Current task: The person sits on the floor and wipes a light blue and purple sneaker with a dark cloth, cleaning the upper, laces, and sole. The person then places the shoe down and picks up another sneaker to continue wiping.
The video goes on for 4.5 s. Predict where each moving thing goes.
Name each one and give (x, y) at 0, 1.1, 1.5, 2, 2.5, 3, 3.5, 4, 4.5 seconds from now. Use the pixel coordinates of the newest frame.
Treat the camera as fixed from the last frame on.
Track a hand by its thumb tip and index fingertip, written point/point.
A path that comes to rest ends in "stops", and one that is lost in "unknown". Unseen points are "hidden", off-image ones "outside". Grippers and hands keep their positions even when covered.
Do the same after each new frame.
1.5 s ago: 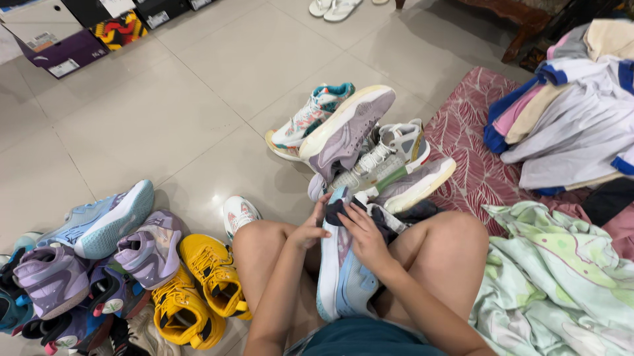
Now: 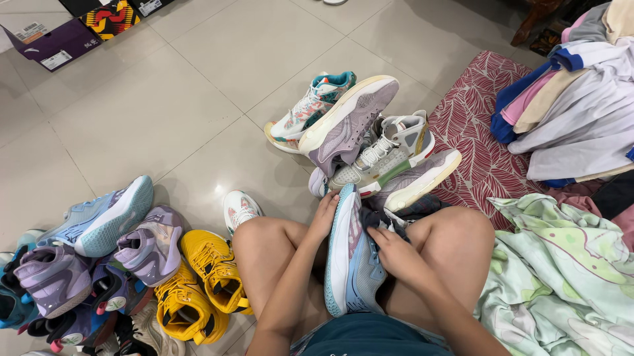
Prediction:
dark cloth: (380, 222) (384, 221) (362, 197) (377, 208) (365, 225) (354, 205) (376, 247) (351, 207) (371, 242)
right hand: (383, 249)/(370, 228) (381, 243)/(380, 238) (369, 191)/(357, 169) (366, 224)/(361, 201) (387, 225)/(372, 215) (357, 225)/(347, 201) (385, 261)/(369, 260) (336, 220)/(334, 198) (379, 259)/(365, 246)

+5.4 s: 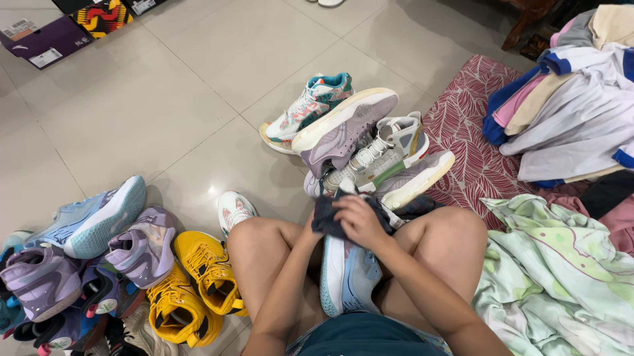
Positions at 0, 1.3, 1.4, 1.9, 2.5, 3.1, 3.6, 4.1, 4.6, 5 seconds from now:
dark cloth: (342, 215) (347, 214) (355, 227) (374, 217) (359, 211) (367, 209) (349, 210) (360, 234) (345, 203) (358, 230)
left hand: (336, 208)/(336, 193) (334, 207)/(335, 194) (331, 197)/(335, 194) (330, 198)/(333, 194) (330, 204)/(333, 195) (329, 199)/(332, 196) (331, 208)/(332, 197) (329, 198)/(332, 194) (327, 210)/(331, 198) (328, 197)/(333, 194)
right hand: (342, 218)/(339, 216) (338, 227)/(336, 222) (334, 246)/(334, 245) (378, 213)/(373, 211) (335, 227)/(323, 216) (370, 207)/(364, 192) (341, 222)/(331, 209) (344, 255)/(337, 255) (340, 218)/(338, 196) (332, 253)/(324, 250)

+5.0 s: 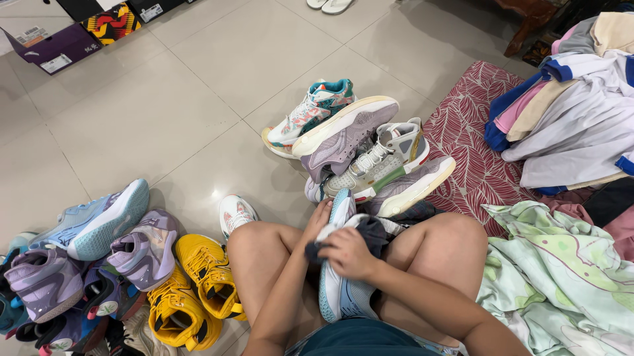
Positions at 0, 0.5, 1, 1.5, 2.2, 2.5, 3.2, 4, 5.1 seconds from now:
dark cloth: (357, 235) (372, 202) (353, 213) (370, 258) (354, 211) (366, 247) (359, 229) (348, 208) (345, 228)
left hand: (329, 203)/(333, 199) (329, 204)/(333, 201) (329, 210)/(332, 201) (330, 204)/(334, 200) (330, 205)/(333, 201) (330, 204)/(334, 201) (328, 204)/(333, 201) (327, 209)/(334, 206) (344, 218)/(344, 205)
right hand: (331, 258)/(323, 255) (379, 198)/(377, 184) (343, 228)/(333, 214) (360, 284)/(349, 283) (342, 226)/(353, 201) (374, 266)/(357, 248) (361, 244)/(346, 224) (334, 216)/(334, 194) (327, 246)/(323, 223)

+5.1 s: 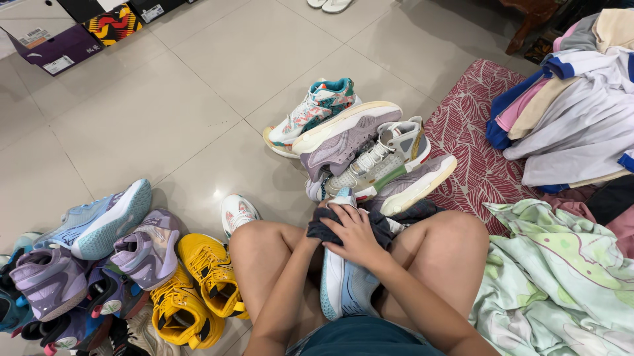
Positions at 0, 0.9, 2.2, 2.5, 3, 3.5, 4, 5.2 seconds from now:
dark cloth: (347, 225) (358, 208) (352, 203) (365, 232) (358, 215) (367, 263) (354, 248) (353, 213)
left hand: (346, 216)/(346, 203) (329, 203)/(334, 200) (330, 207)/(335, 206) (330, 202)/(335, 201) stops
right hand: (329, 243)/(325, 221) (356, 213)/(356, 188) (340, 215)/(344, 192) (354, 252)/(351, 229) (357, 232)/(353, 207) (355, 295)/(340, 275) (337, 263)/(317, 245) (346, 219)/(349, 193)

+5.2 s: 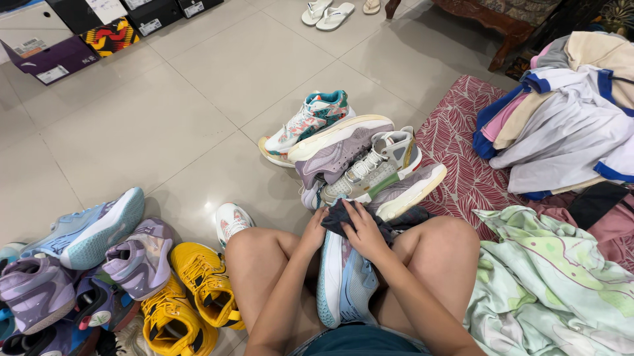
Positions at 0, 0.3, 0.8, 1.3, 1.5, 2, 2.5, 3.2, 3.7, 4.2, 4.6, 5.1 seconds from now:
dark cloth: (349, 219) (363, 242) (340, 217) (360, 235) (377, 254) (367, 216) (367, 238) (348, 211) (368, 240) (352, 212) (367, 245) (353, 216)
left hand: (326, 210)/(329, 208) (327, 209)/(330, 208) (332, 219)/(331, 202) (331, 215)/(330, 204) (342, 224)/(330, 202) (319, 240)/(325, 202) (349, 234)/(339, 204) (342, 230)/(337, 206) stops
right hand: (342, 224)/(345, 199) (360, 257)/(356, 230) (338, 225)/(331, 200) (356, 248)/(358, 220) (373, 278)/(360, 255) (379, 226)/(364, 196) (363, 253)/(360, 228) (343, 216)/(335, 194) (368, 260)/(358, 235) (358, 222)/(352, 199) (372, 253)/(363, 236) (356, 213)/(349, 193)

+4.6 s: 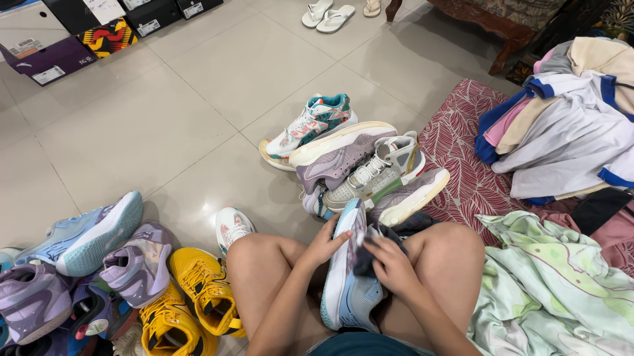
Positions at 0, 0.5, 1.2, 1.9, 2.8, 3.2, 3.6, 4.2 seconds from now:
dark cloth: (371, 251) (356, 222) (375, 259) (372, 263) (362, 250) (365, 254) (355, 227) (377, 262)
right hand: (375, 260)/(366, 243) (360, 219)/(352, 199) (387, 258)/(368, 250) (381, 269)/(365, 249) (365, 263)/(354, 235) (375, 263)/(360, 243) (359, 235)/(354, 209) (385, 266)/(375, 261)

